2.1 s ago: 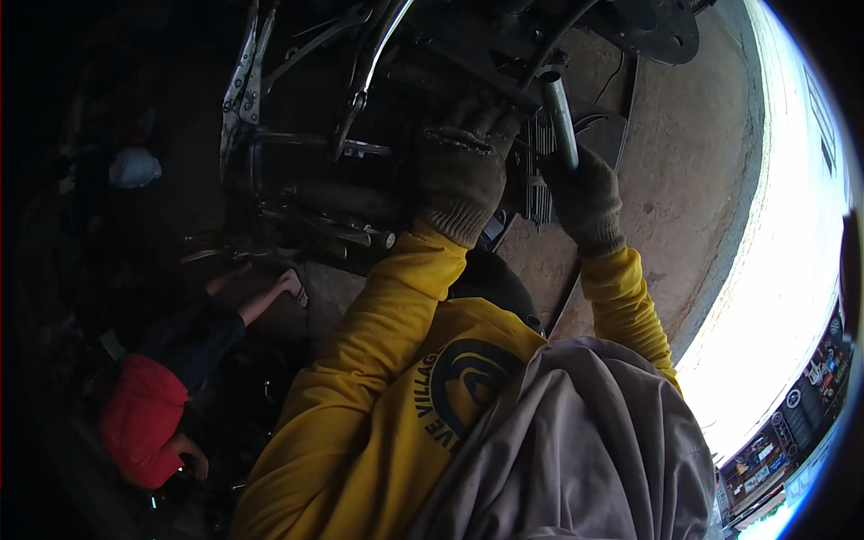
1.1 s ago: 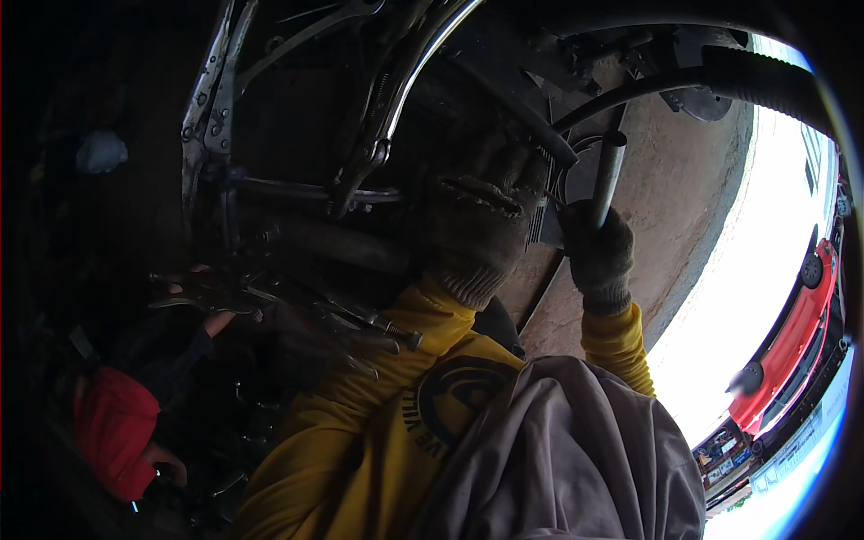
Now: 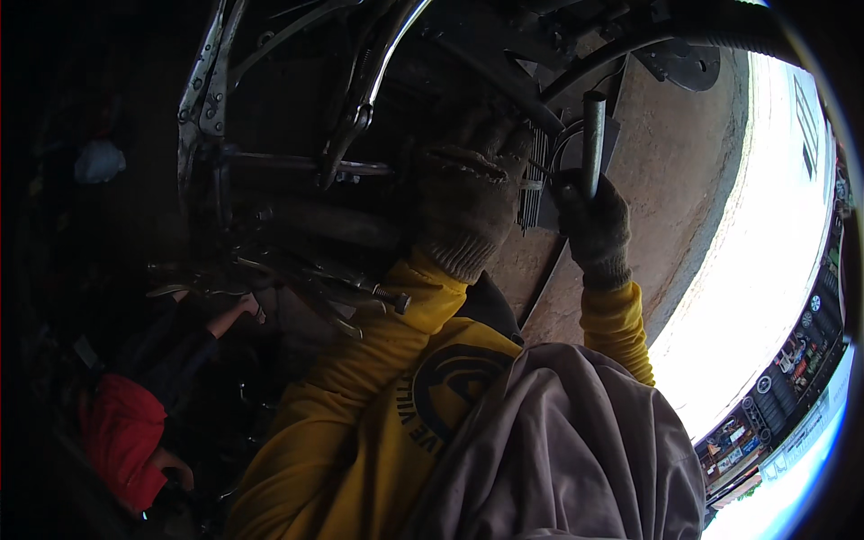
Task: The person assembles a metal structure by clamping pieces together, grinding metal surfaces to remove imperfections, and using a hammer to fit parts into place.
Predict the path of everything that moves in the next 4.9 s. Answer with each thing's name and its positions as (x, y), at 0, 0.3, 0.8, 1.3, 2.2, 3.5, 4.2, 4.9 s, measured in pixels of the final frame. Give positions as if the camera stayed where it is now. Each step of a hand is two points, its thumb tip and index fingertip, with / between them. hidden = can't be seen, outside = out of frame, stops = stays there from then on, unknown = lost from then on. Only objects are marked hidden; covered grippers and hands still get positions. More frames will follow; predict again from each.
silver metal pipe: (593, 146) (612, 191) (569, 188) (536, 181) (469, 236) (489, 226) (459, 226) (464, 231)
curved steel rod: (536, 166) (525, 155) (520, 149) (514, 154) (466, 162) (478, 159) (462, 161) (462, 163)
left hand: (511, 161)/(524, 130) (506, 143)/(519, 125) (488, 144)/(511, 128) (498, 195)/(507, 146) (440, 139)/(473, 140) (458, 130)/(478, 140) (453, 132)/(466, 139) (452, 132)/(467, 143)
right hand: (560, 184)/(561, 181) (618, 231)/(620, 201) (594, 224)/(591, 196) (556, 224)/(544, 198) (463, 284)/(471, 261) (487, 269)/(488, 257) (445, 272)/(454, 255) (457, 277)/(445, 268)

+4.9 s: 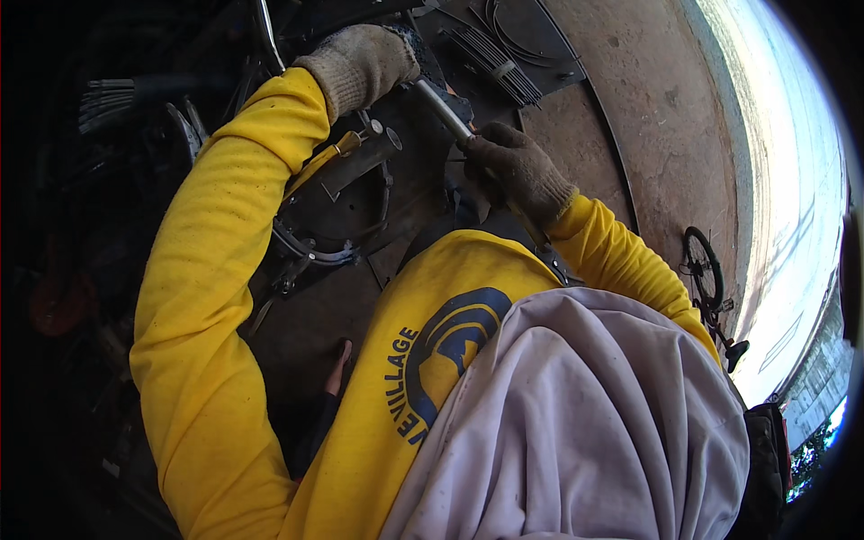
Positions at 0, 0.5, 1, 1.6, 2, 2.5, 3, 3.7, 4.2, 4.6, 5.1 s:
silver metal pipe: (445, 112) (446, 114) (444, 112) (441, 117) (439, 118) (438, 122) (434, 121) (444, 115) (561, 97) (498, 29) (491, 28)
curved steel rod: (410, 81) (412, 80) (410, 79) (408, 80) (409, 80) (410, 79) (409, 79) (411, 73) (424, 89) (422, 111) (448, 126)
left hand: (380, 69)/(402, 68) (381, 71)/(400, 72) (381, 67)/(402, 67) (380, 69)/(401, 68) (389, 85)/(413, 63) (380, 66)/(400, 67) (379, 61)/(406, 62) (389, 62)/(409, 60) (405, 70)/(420, 57) (396, 100)/(407, 93) (420, 110)/(418, 108)
right hand: (471, 145)/(465, 153) (463, 150)/(468, 145) (463, 148)/(466, 148) (451, 152)/(470, 141) (447, 155)/(467, 133) (435, 155)/(454, 138) (429, 159)/(454, 135) (447, 151)/(459, 131) (577, 120)/(570, 113) (525, 50)/(516, 35) (510, 49)/(508, 43)

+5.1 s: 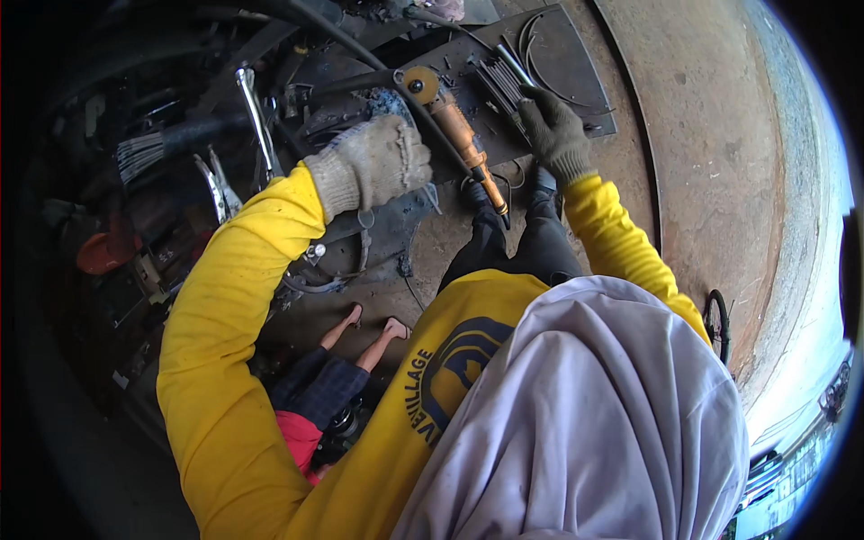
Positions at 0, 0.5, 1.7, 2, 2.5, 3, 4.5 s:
silver metal pipe: (516, 67) (525, 89) stops
curved steel rod: (429, 193) hidden (379, 281) (329, 282) (312, 267) (287, 295) (355, 307)
curved steel rod: hidden hidden (451, 191) (346, 260) (307, 240) (326, 267) (361, 308)
left hand: (404, 176)/(406, 171) (534, 248)/(528, 230) (382, 278)/(389, 274) (381, 290)/(364, 276) (347, 293)/(345, 272) (296, 309)/(307, 291) (384, 342)/(402, 333)
right hand: (520, 104)/(525, 92) (509, 175)/(490, 149) (482, 229)/(469, 216) (411, 288)/(394, 266) (374, 295)/(362, 265) (356, 313)/(352, 291) (357, 337)/(355, 319)

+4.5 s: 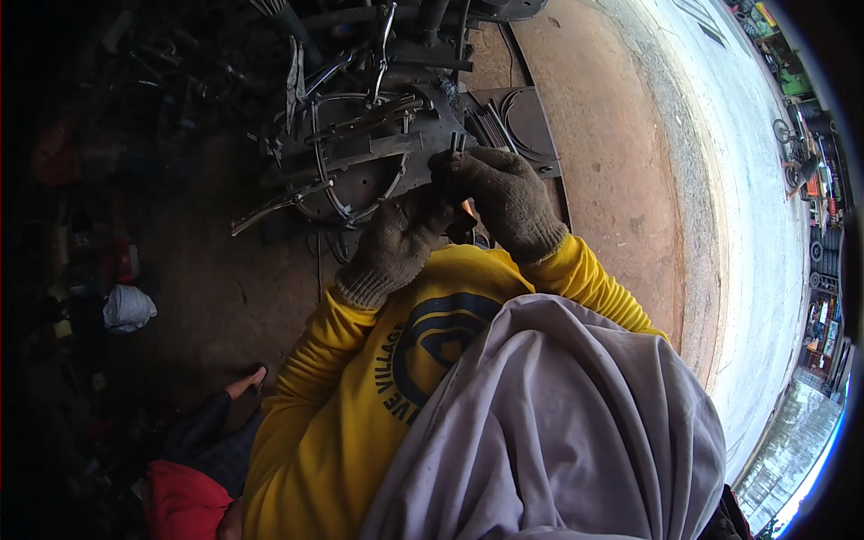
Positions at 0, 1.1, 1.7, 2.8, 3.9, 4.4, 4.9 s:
curved steel rod: (454, 144) (444, 149) (377, 161) (380, 158) (387, 184) (366, 205) (384, 216)
curved steel rod: (462, 144) (451, 149) (381, 160) (383, 157) (401, 176) (384, 198) (511, 157)
left hand: (448, 208)/(463, 207) (455, 211)/(463, 206) (346, 136)/(383, 125) (353, 123)/(380, 119) (376, 182)/(401, 175) (357, 196)/(372, 197) (383, 207)/(390, 203)
right hand: (456, 162)/(433, 171) (447, 163)/(430, 169) (447, 220)/(437, 202) (445, 221)/(433, 215) (445, 243)/(441, 234) (434, 233)/(428, 227) (524, 204)/(519, 195)

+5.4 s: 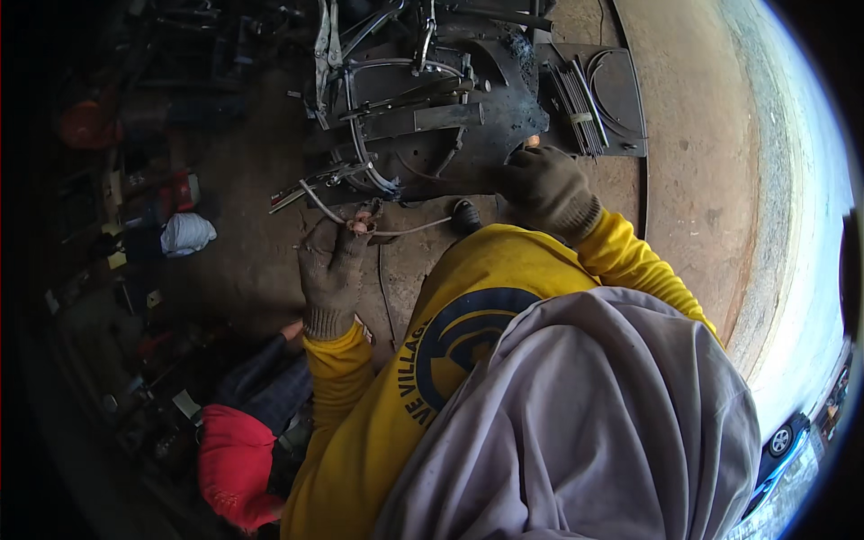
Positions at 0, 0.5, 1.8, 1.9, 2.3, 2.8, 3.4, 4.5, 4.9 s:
curved steel rod: (369, 232) (395, 226) (576, 146) (575, 144) (568, 124) (491, 143) (428, 200) (338, 195) (345, 195)
left hand: (359, 223)/(364, 216) (356, 222)/(365, 196) (449, 165)/(448, 149) (446, 170)/(444, 153) (531, 202)/(526, 168) (480, 209)/(469, 168) (397, 254)/(391, 221) (370, 244)/(356, 217) (379, 244)/(365, 222)
right hand: (506, 185)/(493, 174) (499, 185)/(492, 144) (592, 130)/(573, 130) (593, 127)/(575, 128) (569, 121)/(549, 129) (500, 237)/(511, 184) (547, 103)/(546, 88) unknown

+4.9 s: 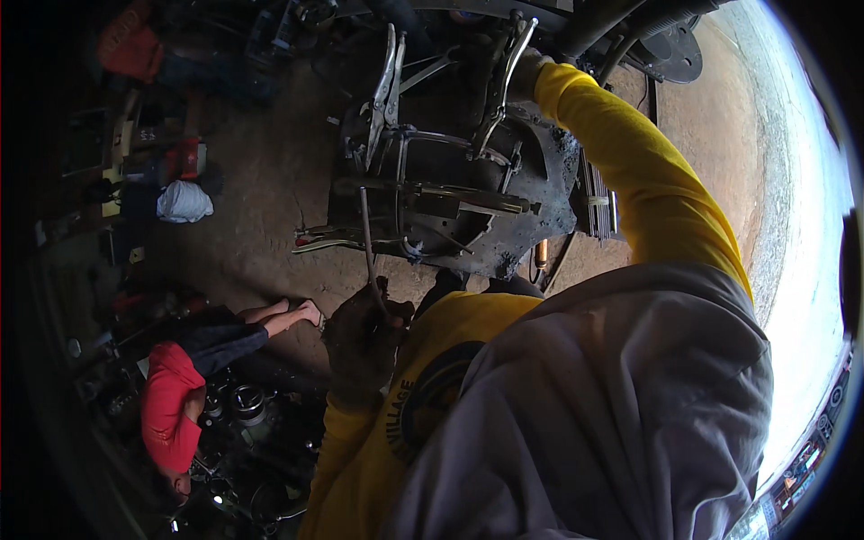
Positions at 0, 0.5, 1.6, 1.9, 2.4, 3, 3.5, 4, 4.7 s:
curved steel rod: (371, 263) (382, 262) (377, 264) (387, 253) (446, 216) (452, 300) (435, 264) (478, 248) (482, 226)
small white chalk piece: hidden hidden hidden hidden (560, 221) (417, 341) hidden hidden hidden
left hand: (396, 318)/(385, 293) (399, 316)/(385, 290) (401, 317)/(381, 290) (411, 315)/(396, 283) (435, 280)/(433, 251) (420, 332)/(425, 330) (428, 313)/(437, 305) (469, 292)/(468, 284) (450, 245)/(483, 254)

